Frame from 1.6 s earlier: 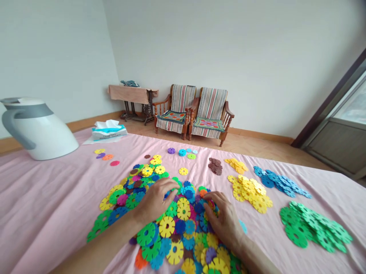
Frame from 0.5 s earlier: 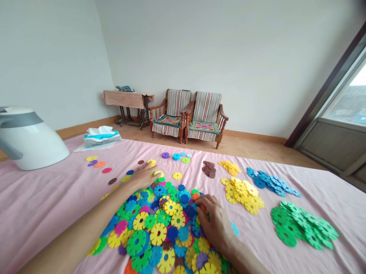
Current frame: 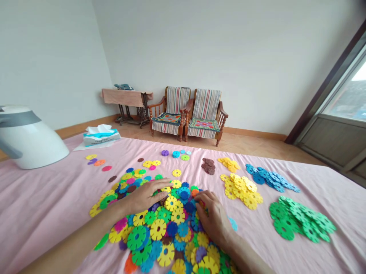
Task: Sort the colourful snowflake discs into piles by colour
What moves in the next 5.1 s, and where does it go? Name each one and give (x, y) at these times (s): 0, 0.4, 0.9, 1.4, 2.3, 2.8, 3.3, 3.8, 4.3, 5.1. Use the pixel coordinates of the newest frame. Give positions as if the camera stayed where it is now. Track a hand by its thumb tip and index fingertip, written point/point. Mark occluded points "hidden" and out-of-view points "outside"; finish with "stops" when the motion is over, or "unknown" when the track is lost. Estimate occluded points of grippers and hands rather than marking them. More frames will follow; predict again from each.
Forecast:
heap of mixed-colour snowflake discs: (160, 222) (159, 221) (158, 216) (159, 213) (159, 221) (159, 221) (159, 221) (159, 221) (157, 219) (161, 220)
yellow snowflake disc: (171, 203) (176, 203) (192, 183) hidden hidden hidden hidden hidden hidden hidden
left hand: (169, 194)/(176, 188) (173, 207)/(179, 205) (192, 182)/(192, 181) (204, 173)/(207, 172) (183, 190)/(186, 193) (176, 192)/(179, 192) (164, 194)/(169, 193) (173, 212)/(181, 203) (173, 212)/(178, 212) (175, 199)/(182, 196)
right hand: (199, 204)/(194, 205) (199, 203)/(194, 204) (183, 235)/(189, 245) (187, 237)/(192, 250) (201, 211)/(197, 206) (228, 188)/(227, 189) (243, 184)/(240, 183) (199, 227)/(189, 209) (207, 207)/(199, 206) (203, 206)/(196, 207)

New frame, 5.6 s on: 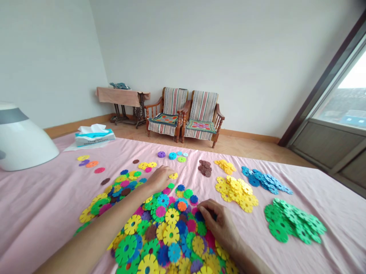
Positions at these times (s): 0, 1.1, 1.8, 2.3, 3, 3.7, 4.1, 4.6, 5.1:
yellow snowflake disc: (173, 176) (192, 198) (248, 189) hidden hidden hidden hidden hidden hidden
yellow snowflake disc: (143, 165) (143, 165) (143, 165) (144, 167) (153, 173) (193, 194) (194, 194) (193, 193) (238, 185)
yellow snowflake disc: hidden hidden hidden hidden (157, 168) (198, 189) (197, 190) (198, 188) (239, 185)
left hand: (170, 179)/(177, 175) (190, 196)/(194, 196) (146, 167)/(151, 163) (145, 172)/(148, 168) (160, 169)/(157, 168) (190, 189)/(194, 186) (176, 202)/(182, 202) (175, 211)/(181, 210) (174, 212)/(181, 210)
right hand: (201, 207)/(197, 214) (203, 205)/(200, 200) (244, 187)/(243, 184) (219, 199)/(214, 197) (218, 201)/(212, 201) (217, 200)/(212, 200) (214, 200)/(208, 197) (202, 193)/(197, 187) (239, 181)/(236, 181)

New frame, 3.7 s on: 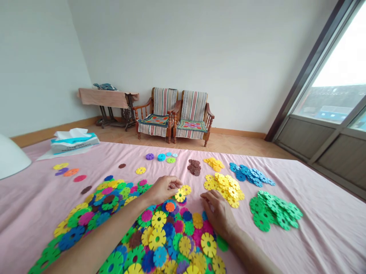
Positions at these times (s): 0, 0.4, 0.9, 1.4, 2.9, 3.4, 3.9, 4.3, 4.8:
yellow snowflake disc: (180, 195) (181, 195) (180, 194) (223, 182) hidden hidden hidden hidden hidden
yellow snowflake disc: (186, 190) (185, 190) (186, 189) (226, 181) (230, 182) hidden hidden hidden hidden
left hand: (178, 191)/(182, 187) (162, 205)/(168, 204) (161, 215)/(168, 213) (160, 216)/(168, 213) (160, 217)/(167, 215) (160, 217)/(167, 216) (158, 215)/(163, 218) (158, 216)/(164, 217) (163, 201)/(169, 199)
right hand: (205, 199)/(200, 200) (201, 199)/(196, 196) (190, 194)/(185, 187) (225, 178)/(224, 178) (226, 178)/(224, 176) (193, 195)/(190, 196) (183, 216)/(180, 216) (182, 233)/(177, 227) (185, 237)/(179, 238)

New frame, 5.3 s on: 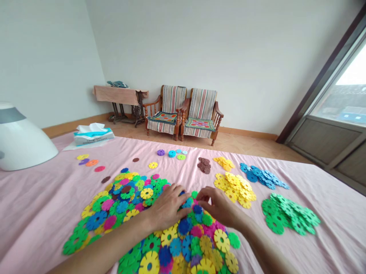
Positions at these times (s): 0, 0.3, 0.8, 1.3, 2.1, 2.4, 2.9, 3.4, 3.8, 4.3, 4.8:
small pink snowflake disc: hidden hidden hidden (199, 199) (197, 195) (185, 171) (181, 169) stops
left hand: (193, 210)/(193, 198) (192, 216)/(195, 202) (188, 220)/(193, 206) (175, 200)/(180, 199) (178, 205)/(181, 203) (177, 205)/(180, 204) (178, 205)/(181, 204) (178, 205)/(181, 203) (178, 205)/(181, 202) outside/(218, 261) (189, 231)/(204, 214)
right hand: (201, 203)/(197, 202) (203, 194)/(201, 182) (208, 194)/(204, 187) (204, 199)/(198, 200) (201, 194)/(199, 194) (190, 171)/(187, 171) (198, 177)/(195, 177) (212, 220)/(208, 216) (216, 219)/(212, 217) (221, 207)/(221, 207) (215, 207)/(212, 203)

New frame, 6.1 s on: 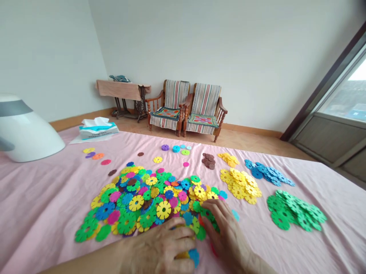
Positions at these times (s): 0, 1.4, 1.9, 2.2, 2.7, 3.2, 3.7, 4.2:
heap of mixed-colour snowflake discs: (157, 207) (157, 203) (152, 201) stops
yellow snowflake disc: hidden hidden (206, 183) (206, 183) (206, 186) (247, 177) hidden hidden
yellow snowflake disc: hidden hidden hidden hidden (202, 198) (202, 198) (203, 197) (210, 183)
left hand: outside/(192, 269) (203, 250)/(215, 227) (188, 206)/(200, 204) (185, 207)/(193, 199) (185, 206)/(192, 199) (185, 202)/(192, 198) stops
right hand: (206, 220)/(201, 213) (212, 250)/(212, 256) (212, 213)/(214, 192) (203, 209)/(199, 193) (207, 187)/(205, 184) (252, 173)/(251, 174) (207, 197)/(204, 193) (214, 183)/(213, 191)

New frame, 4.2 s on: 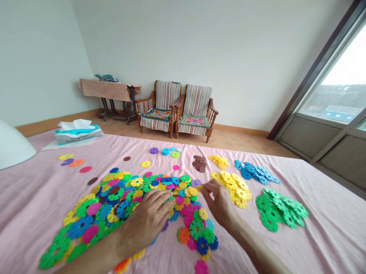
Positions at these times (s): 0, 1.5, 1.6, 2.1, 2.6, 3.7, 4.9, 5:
light blue snowflake disc: (209, 225) (209, 225) (209, 225) (208, 223) (206, 218) (177, 148) (172, 149) (172, 148)
right hand: (204, 187)/(202, 195) (217, 220)/(211, 215) (219, 228)/(211, 219) (216, 231)/(208, 220) (211, 223)/(210, 217) (179, 146)/(180, 146) (171, 148)/(172, 144) (172, 148)/(173, 144)

